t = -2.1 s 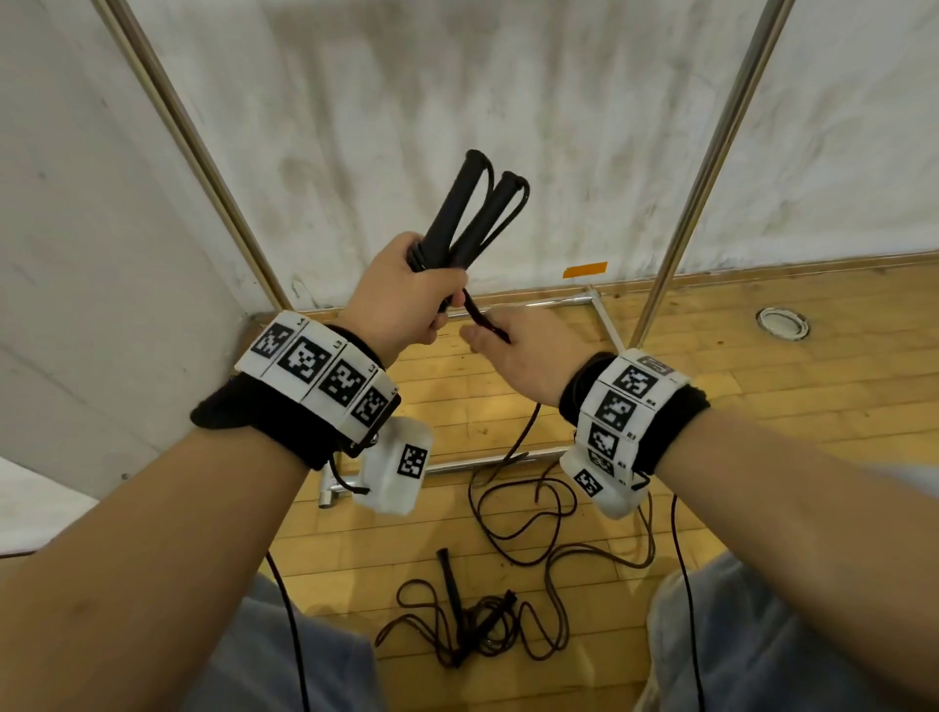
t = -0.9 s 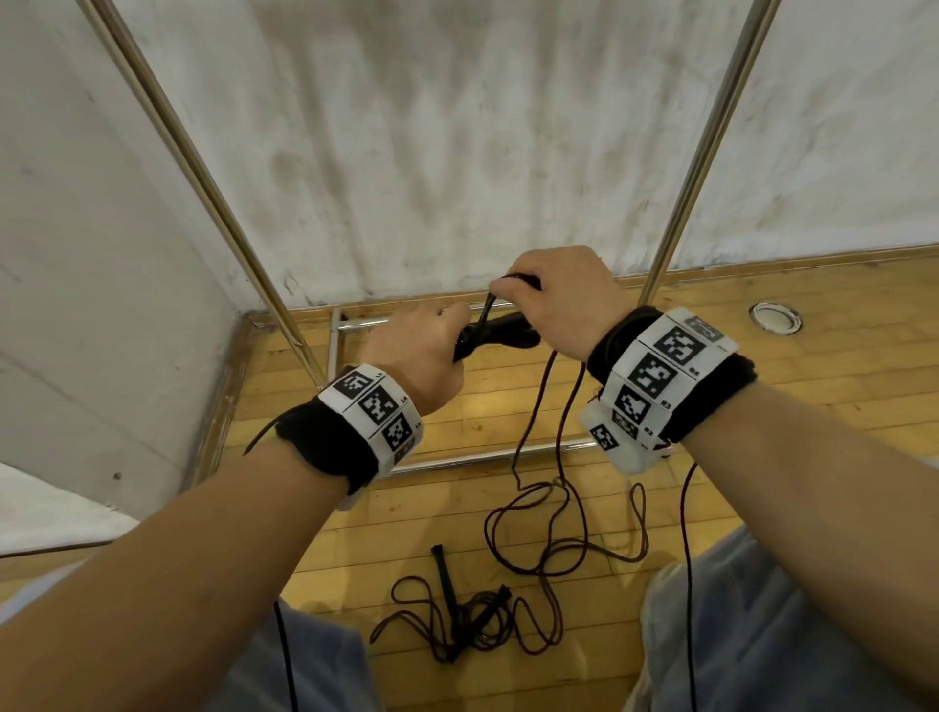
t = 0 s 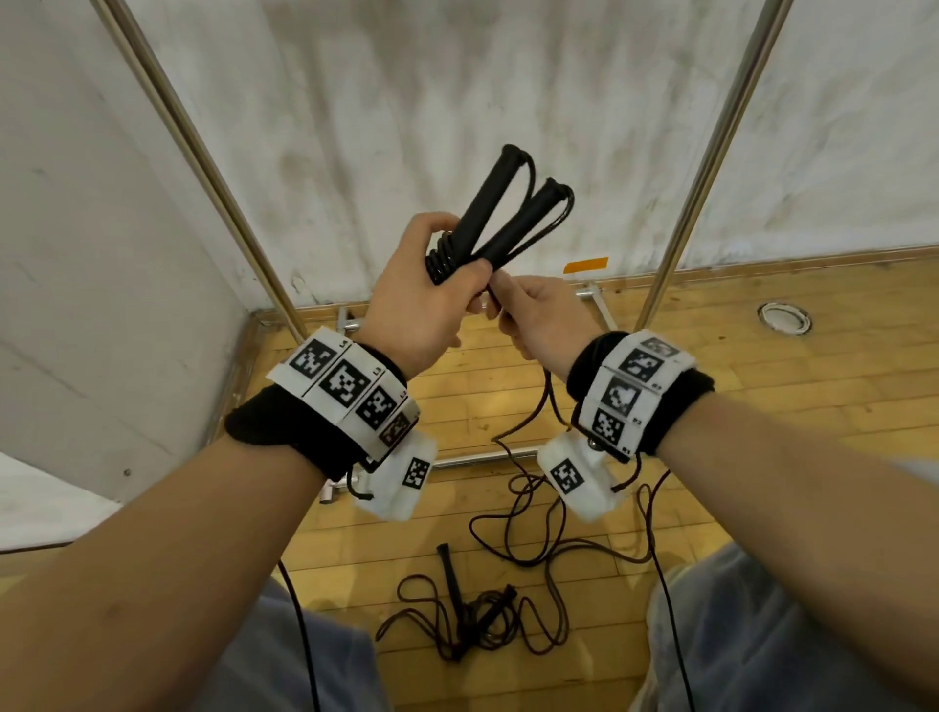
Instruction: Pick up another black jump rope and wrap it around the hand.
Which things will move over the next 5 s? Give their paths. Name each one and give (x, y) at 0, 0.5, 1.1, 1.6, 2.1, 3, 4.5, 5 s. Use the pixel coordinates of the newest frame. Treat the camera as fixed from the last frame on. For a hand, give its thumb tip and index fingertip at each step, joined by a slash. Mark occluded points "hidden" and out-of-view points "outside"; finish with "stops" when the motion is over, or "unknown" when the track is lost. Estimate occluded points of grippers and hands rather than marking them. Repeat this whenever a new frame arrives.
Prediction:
black jump rope: (462, 255) (440, 235) (464, 305) (462, 332) (498, 332) (473, 256) (458, 311) (501, 343)
left hand: (482, 259)/(468, 235) (466, 247)/(433, 236) (452, 324)/(446, 312) (447, 335)/(445, 321) (506, 349)/(499, 320) (494, 262)/(484, 249) (448, 326)/(446, 305) (496, 353)/(491, 336)
right hand: (491, 266)/(493, 318) (489, 297)/(480, 321) (447, 329)/(465, 360) (497, 313)/(513, 325) (526, 262)/(545, 308) (513, 286)/(509, 293) (455, 344)/(465, 366) (497, 283)/(515, 307)

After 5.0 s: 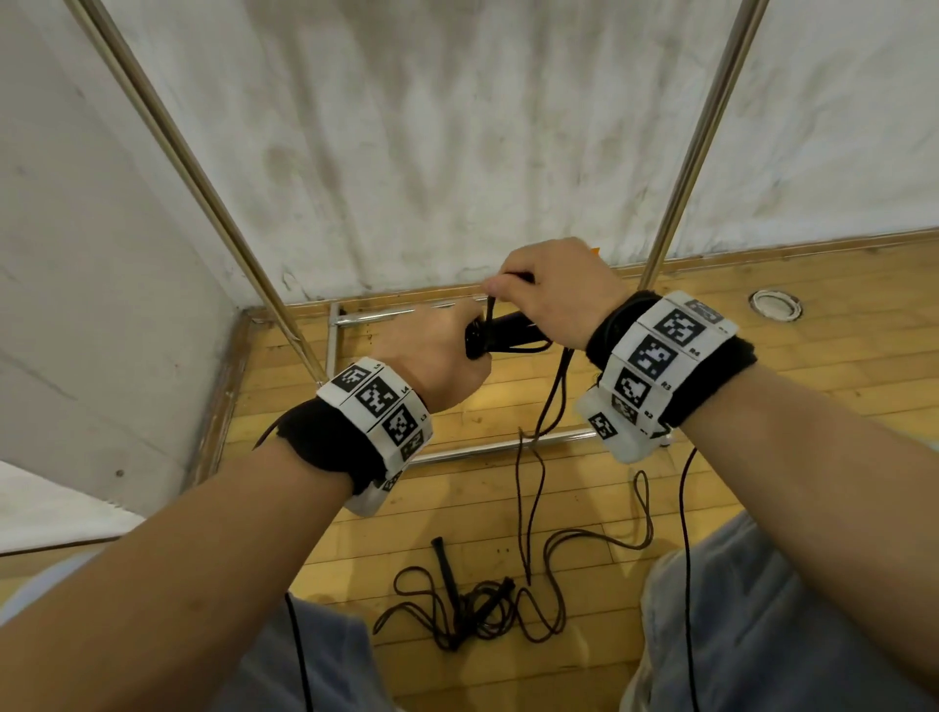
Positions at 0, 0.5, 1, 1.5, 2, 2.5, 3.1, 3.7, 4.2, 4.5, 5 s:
black jump rope: (489, 335) (487, 291) (456, 243) (405, 261) (477, 345) (487, 328) (432, 242) (436, 299) (485, 340) (488, 340) (481, 292)
left hand: (484, 344)/(479, 327) (511, 307)/(497, 293) (477, 243)/(466, 220) (416, 273)/(392, 250) (474, 359)/(480, 339) (512, 351)/(507, 334) (454, 239)/(444, 246) (444, 313)/(424, 288) (515, 365)/(501, 333) (513, 364)/(510, 312) (513, 299)/(491, 296)
right hand: (482, 273)/(501, 298) (503, 265)/(505, 285) (475, 301)/(481, 324) (468, 320)/(481, 334) (470, 304)/(494, 326) (501, 272)/(508, 282) (475, 279)/(462, 312) (465, 325)/(484, 336) (481, 294)/(489, 306) (481, 301)/(495, 313) (502, 269)/(494, 281)

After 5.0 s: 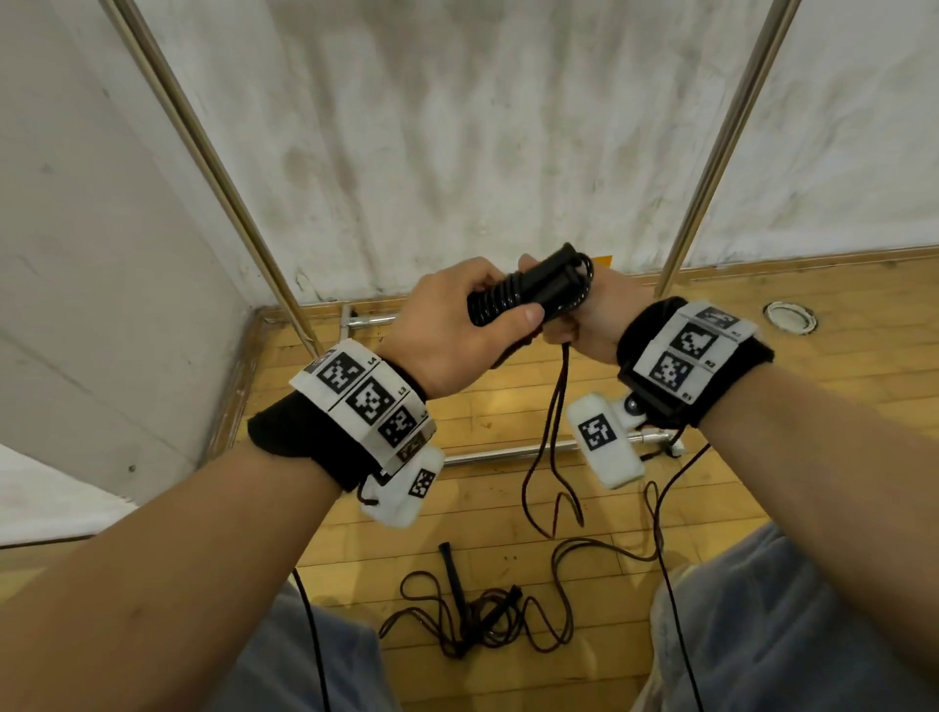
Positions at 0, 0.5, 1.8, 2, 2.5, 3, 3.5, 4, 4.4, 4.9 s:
black jump rope: (502, 298) (452, 273) (512, 320) (493, 284) (460, 256) (439, 290) (501, 354) (510, 332) (493, 295) (441, 273)
left hand: (535, 306)/(512, 302) (469, 277)/(447, 256) (547, 341)/(545, 310) (530, 292)/(519, 278) (496, 259)/(468, 253) (456, 298)/(432, 270) (515, 381)/(520, 343) (546, 357)/(537, 323) (532, 307)/(509, 291) (462, 281)/(435, 260)
right hand: (523, 275)/(516, 287) (486, 329)/(494, 341) (528, 258)/(535, 269) (527, 277)/(520, 288) (507, 287)/(493, 312) (494, 335)/(504, 347) (498, 309)/(519, 334) (512, 269)/(533, 306) (521, 284)/(508, 302) (497, 310)/(497, 339)

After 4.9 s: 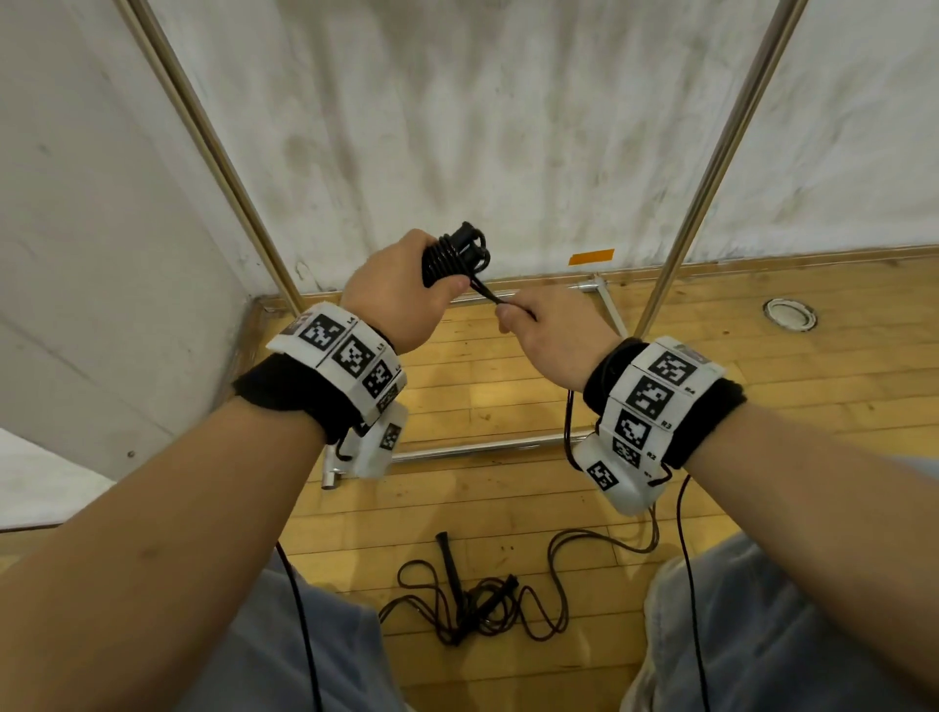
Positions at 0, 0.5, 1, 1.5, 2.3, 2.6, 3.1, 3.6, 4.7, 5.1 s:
black jump rope: (445, 261) (454, 288) (470, 306) (477, 294) (483, 299) (482, 297) (474, 310) (482, 314) (472, 305) (472, 284)
left hand: (465, 270)/(438, 249) (479, 304)/(463, 313) (492, 311)/(479, 262) (507, 313)/(493, 276) (508, 314)/(497, 269) (510, 323)/(511, 296) (487, 305)/(483, 245) (517, 330)/(502, 281) (513, 294)/(495, 260) (518, 254)/(487, 252)
right hand: (501, 300)/(500, 329) (505, 298)/(514, 340) (518, 297)/(514, 314) (505, 293)/(500, 306) (534, 289)/(520, 305) (519, 293)/(514, 317) (518, 300)/(507, 321) (521, 308)/(524, 328) (524, 285)/(518, 310) (516, 280)/(502, 292)

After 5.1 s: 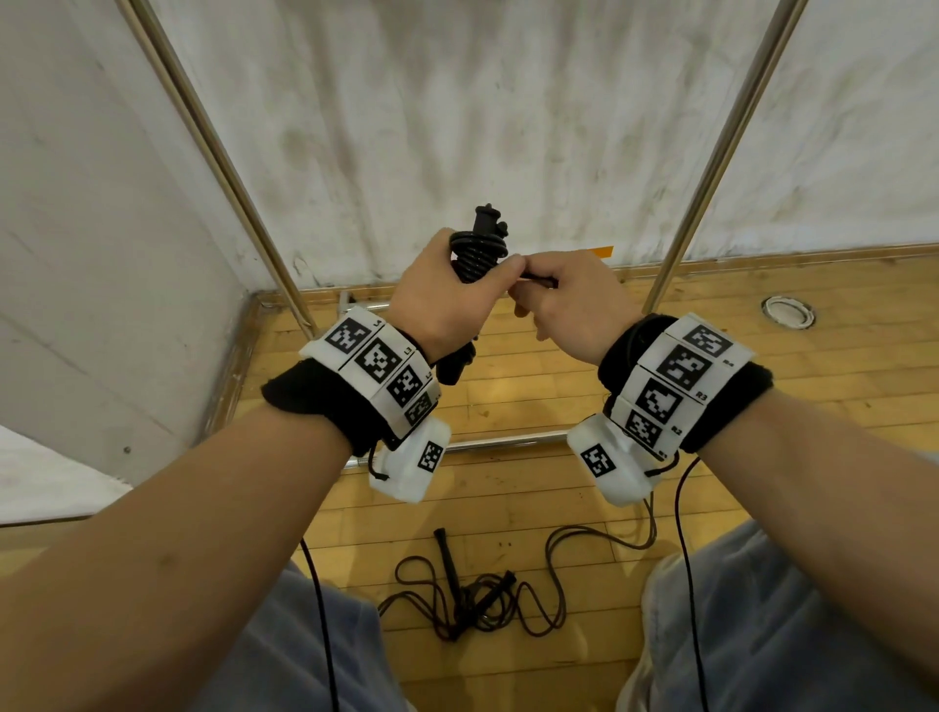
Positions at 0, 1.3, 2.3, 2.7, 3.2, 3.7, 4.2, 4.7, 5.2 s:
black jump rope: (471, 279) (477, 293) (487, 294) (486, 285) (481, 295) (487, 305) stops
left hand: (518, 249)/(486, 247) (499, 258)/(476, 241) (495, 241)/(486, 233) (531, 282)/(497, 239) (522, 278)/(502, 252) (523, 271)/(526, 256) (529, 259)/(512, 267) (518, 269)/(519, 255) (513, 267)/(515, 259)
right hand: (515, 275)/(501, 287) (518, 265)/(486, 268) (515, 265)/(493, 265) (507, 261)/(499, 265) (522, 258)/(520, 254) (531, 263)/(530, 251) (516, 280)/(524, 260) (533, 274)/(540, 262) (512, 288)/(525, 266)

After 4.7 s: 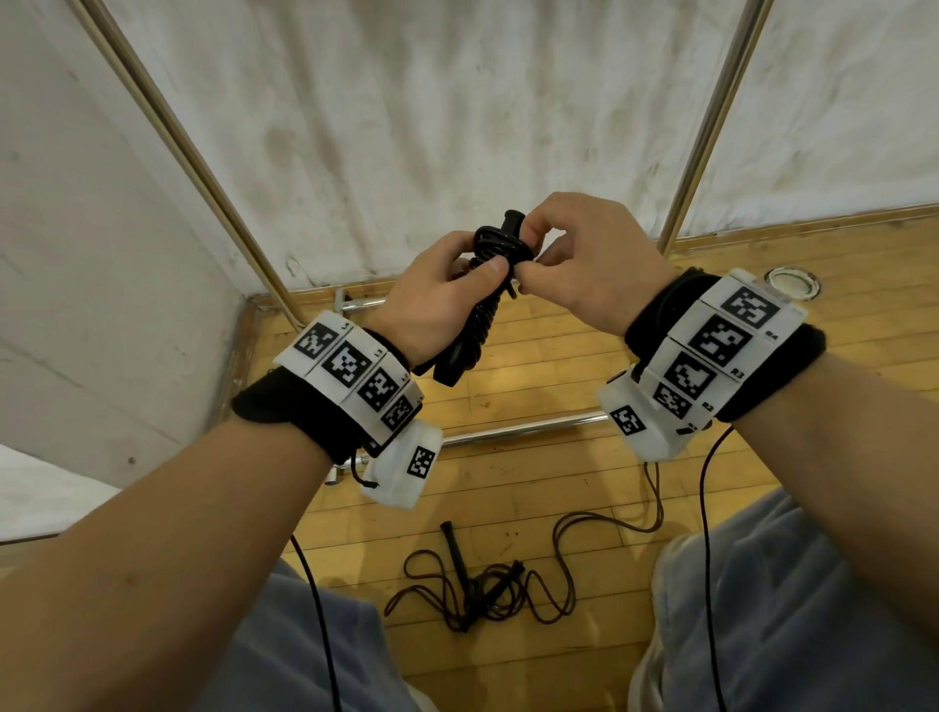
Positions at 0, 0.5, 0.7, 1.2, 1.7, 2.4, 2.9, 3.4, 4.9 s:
black jump rope: (478, 301) (475, 299) (473, 303) (482, 287) (480, 288) (484, 279) (468, 287) (467, 278) (490, 280)
left hand: (498, 258)/(500, 243) (493, 257)/(496, 248) (488, 223)/(513, 260) (489, 232)/(496, 238) (483, 233)/(492, 237) (515, 218)/(499, 216) (504, 222)/(489, 230) (506, 232)/(490, 219) (531, 208)/(524, 226)
right hand: (514, 263)/(520, 249) (492, 279)/(505, 255) (490, 275)/(504, 260) (509, 249)/(516, 243) (507, 256)/(505, 252) (548, 223)/(536, 239) (515, 225)/(498, 255) (535, 210)/(514, 230) (578, 158)/(564, 170)

